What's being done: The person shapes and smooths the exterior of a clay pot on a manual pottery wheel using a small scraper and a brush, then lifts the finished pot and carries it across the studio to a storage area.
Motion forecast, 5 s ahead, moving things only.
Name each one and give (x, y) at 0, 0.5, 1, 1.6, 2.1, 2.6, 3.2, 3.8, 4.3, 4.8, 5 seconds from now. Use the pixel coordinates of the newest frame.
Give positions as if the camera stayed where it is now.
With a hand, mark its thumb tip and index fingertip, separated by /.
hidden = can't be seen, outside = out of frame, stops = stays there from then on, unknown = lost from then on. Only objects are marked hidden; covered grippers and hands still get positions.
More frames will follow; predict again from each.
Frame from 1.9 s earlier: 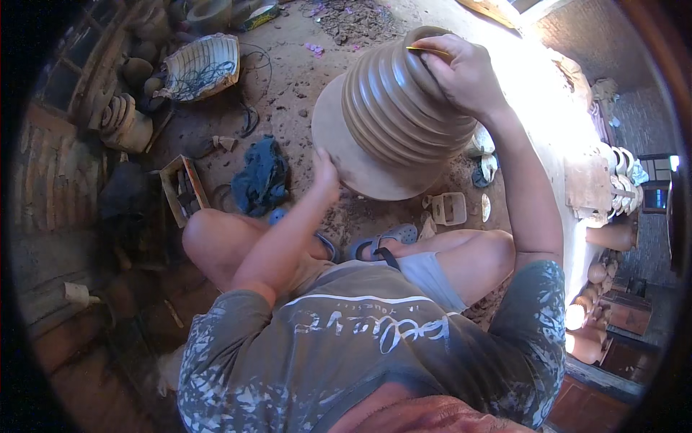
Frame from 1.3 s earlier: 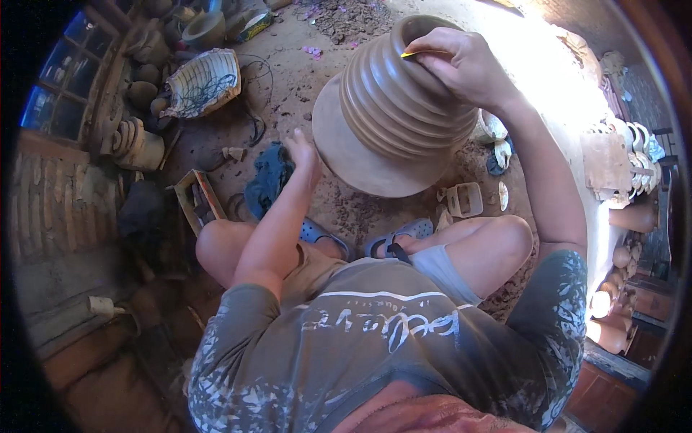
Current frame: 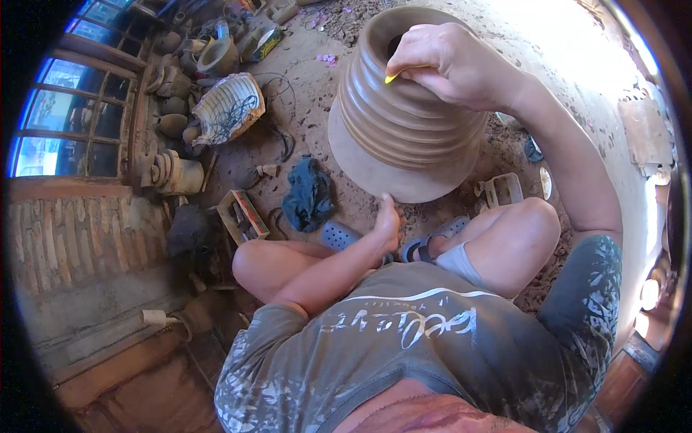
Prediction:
ribbed clay pot: (411, 97) (404, 101) (404, 97) (407, 91) (402, 95) (414, 88) (406, 92) (425, 84) (427, 85) (432, 84) (423, 82)
small yellow scraper: (394, 77) (378, 86) (382, 84) (403, 90) (403, 102) (499, 152) (474, 164) (503, 57) (497, 63) (506, 78) (497, 75)
left hand: (373, 182)/(384, 190) (364, 166)/(330, 160) (412, 221)/(384, 182) (357, 169)/(343, 175) (329, 146)/(316, 155) (339, 127)/(326, 131) (352, 171)/(351, 174) (355, 163)/(359, 163) (357, 170)/(366, 166) (387, 186)/(391, 189) (387, 181)/(370, 182)
right hand: (408, 74)/(397, 70) (396, 87)/(384, 83) (402, 87)/(391, 84) (434, 90)/(417, 87) (439, 93)/(419, 97) (503, 144)/(503, 149) (476, 163)/(471, 163) (505, 64)/(493, 47) (493, 74)/(482, 50) (501, 91)/(493, 65) (494, 86)/(486, 62)

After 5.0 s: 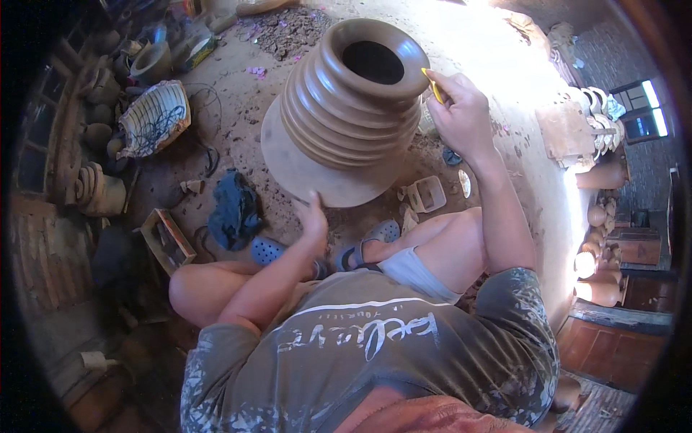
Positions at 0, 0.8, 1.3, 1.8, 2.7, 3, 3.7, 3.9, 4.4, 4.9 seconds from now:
ribbed clay pot: (354, 94) (329, 99) (310, 89) (294, 83) (299, 88) (319, 92) (346, 95) (340, 92) stops
small yellow scraper: (434, 86) (495, 199) (460, 259) (432, 298) stops
blue-handled brush: hidden hidden (443, 299) (461, 275) (516, 175) (473, 130) (442, 165) (431, 168) (407, 191) (402, 190)
left hand: (316, 190)/(296, 194) (297, 182)/(273, 154) (306, 224)/(297, 183) (286, 198)/(268, 161) (244, 137)/(252, 145) (313, 197)/(318, 202) (302, 188)/(321, 184) (261, 158)/(272, 157) (268, 167)/(279, 161) (280, 177)/(290, 171)
right hand: (433, 94)/(428, 73) (489, 198)/(487, 194) (420, 314)/(419, 311) (436, 300)/(436, 300) (512, 173)/(511, 164) (456, 126)/(457, 115) (423, 157)/(434, 148) (414, 157)/(424, 148) (396, 183)/(403, 175) (392, 184)/(397, 175)

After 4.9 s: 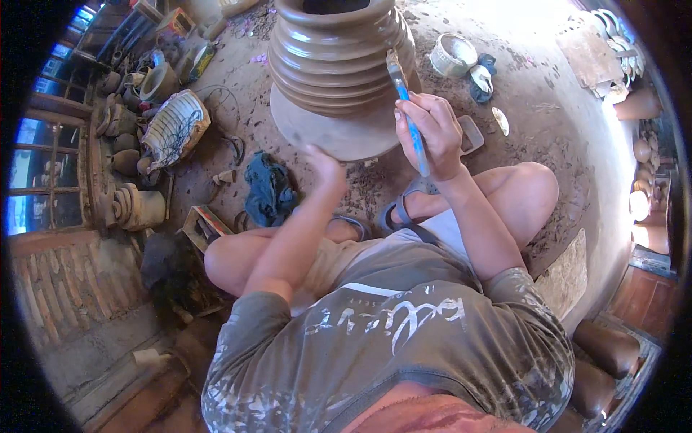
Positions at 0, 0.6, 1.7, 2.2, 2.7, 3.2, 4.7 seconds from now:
ribbed clay pot: (341, 52) (348, 56) (308, 50) (283, 48) (294, 48) (314, 50) (358, 45)
round pottery wheel: (339, 106) (345, 104) (351, 101) (333, 106) (342, 102) (362, 106) (384, 97)
blue-handled brush: (408, 111) (423, 125) (426, 149) (507, 214) (475, 241) (475, 241) hidden
dark blue flat scraper: (481, 190) (481, 190) (481, 190) (481, 190) (481, 190) (484, 182) (478, 134)
left hand: (305, 144)/(317, 137) (349, 154)/(367, 159) (321, 140)/(284, 125) (299, 163)/(281, 133) (315, 183)/(298, 139) (364, 206)/(349, 165) (452, 136)/(452, 139)
right hand: (404, 114)/(404, 102) (413, 127)/(413, 118) (414, 156)/(420, 150) (495, 222)/(497, 219) (477, 202)/(475, 198) (479, 184)/(480, 182) (475, 136)/(465, 128)

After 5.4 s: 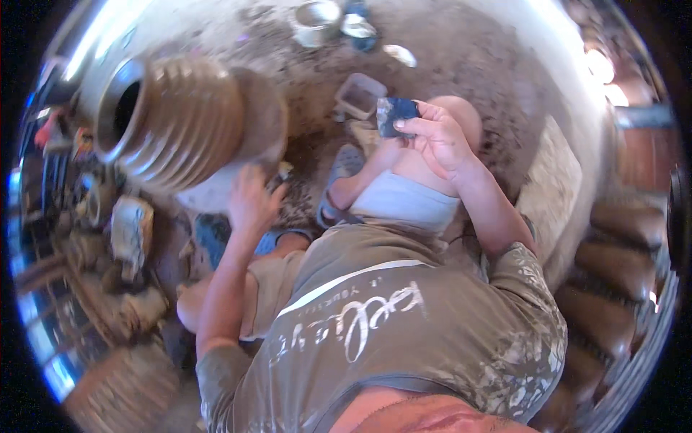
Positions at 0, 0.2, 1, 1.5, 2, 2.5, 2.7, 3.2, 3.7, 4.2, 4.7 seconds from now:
ribbed clay pot: (171, 121) (168, 125) (168, 122) (168, 124) (161, 128) (159, 130) (158, 132) (162, 134) (171, 124) stops
round pottery wheel: (232, 141) (234, 140) (236, 139) (235, 139) (217, 148) (211, 150) (210, 152) (212, 153) (237, 147) stops
dark blue flat scraper: (397, 117) (463, 116) (486, 107) (476, 105) (369, 130) (338, 137) (327, 144) (329, 134) (412, 118) (502, 241) (498, 238)
left hand: (282, 189)/(257, 169) (276, 211)/(246, 181) (265, 209)/(232, 189) (275, 210)/(248, 184) (329, 164)/(339, 159) (330, 127)/(341, 127) (331, 127)/(341, 127) (322, 136)/(335, 134) (296, 164)/(284, 148) (279, 220)/(262, 198) (264, 227)/(241, 191)
right hand: (398, 122)/(390, 109) (452, 119)/(449, 104) (490, 103)/(481, 98) (478, 104)/(471, 97) (394, 137)/(388, 140) (377, 139)/(362, 101) (366, 122)/(342, 109) (356, 124)/(353, 112) (426, 119)/(416, 107) (502, 241)/(503, 240) (496, 242)/(499, 243)

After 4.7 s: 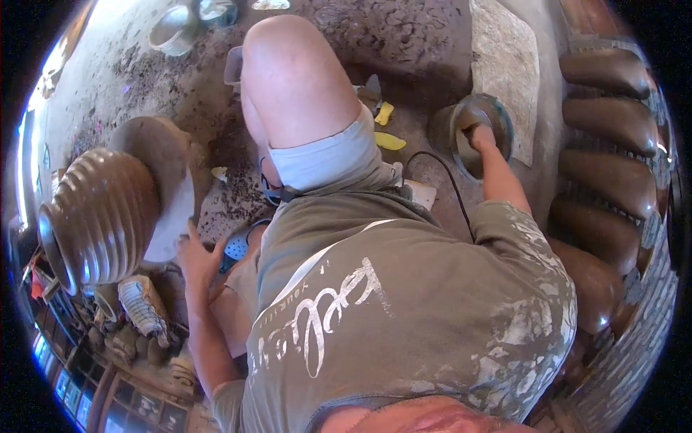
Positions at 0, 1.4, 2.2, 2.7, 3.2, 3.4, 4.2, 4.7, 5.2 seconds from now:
ribbed clay pot: (99, 216) (107, 211) (112, 205) (112, 203) (114, 204) (113, 196) (114, 199) (110, 202) (111, 206)
dark blue flat scraper: (467, 127) (136, 154) (138, 151) (138, 151) (140, 155) (143, 147) (133, 151) (128, 160) (133, 160)
left hand: (222, 242)/(187, 223) (176, 249)/(184, 229) (187, 232)/(199, 211) (193, 228)/(201, 209) (200, 219)/(214, 200) (169, 256)/(175, 231) (191, 231)/(205, 211) (186, 241)/(198, 220) (169, 253)/(179, 229)
right hand: (468, 131)/(472, 130) (139, 150)/(127, 148) (145, 152)/(131, 149) (146, 153)/(130, 150) (147, 156)/(134, 151) (149, 151)/(137, 145) (141, 151)/(128, 147) (138, 160)/(123, 154) (140, 163)/(124, 155)

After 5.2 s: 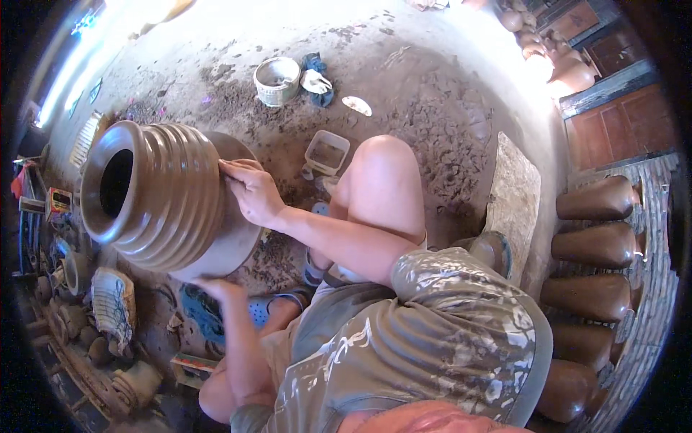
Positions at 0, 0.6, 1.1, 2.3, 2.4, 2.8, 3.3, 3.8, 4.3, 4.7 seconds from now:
ribbed clay pot: (154, 195) (153, 189) (160, 190) (164, 190) (165, 188) (165, 193) (165, 196) (165, 191) (164, 197) (169, 188)
round pottery wheel: (216, 206) (202, 219) stops
left hand: (191, 277)/(206, 260) (190, 280)/(198, 265) (213, 273)/(228, 256) (188, 280)/(200, 263) (205, 274)/(217, 259) (188, 275)/(196, 259) (197, 275)/(208, 259) (209, 275)/(220, 261) (228, 265)/(240, 252) (196, 278)/(205, 261)

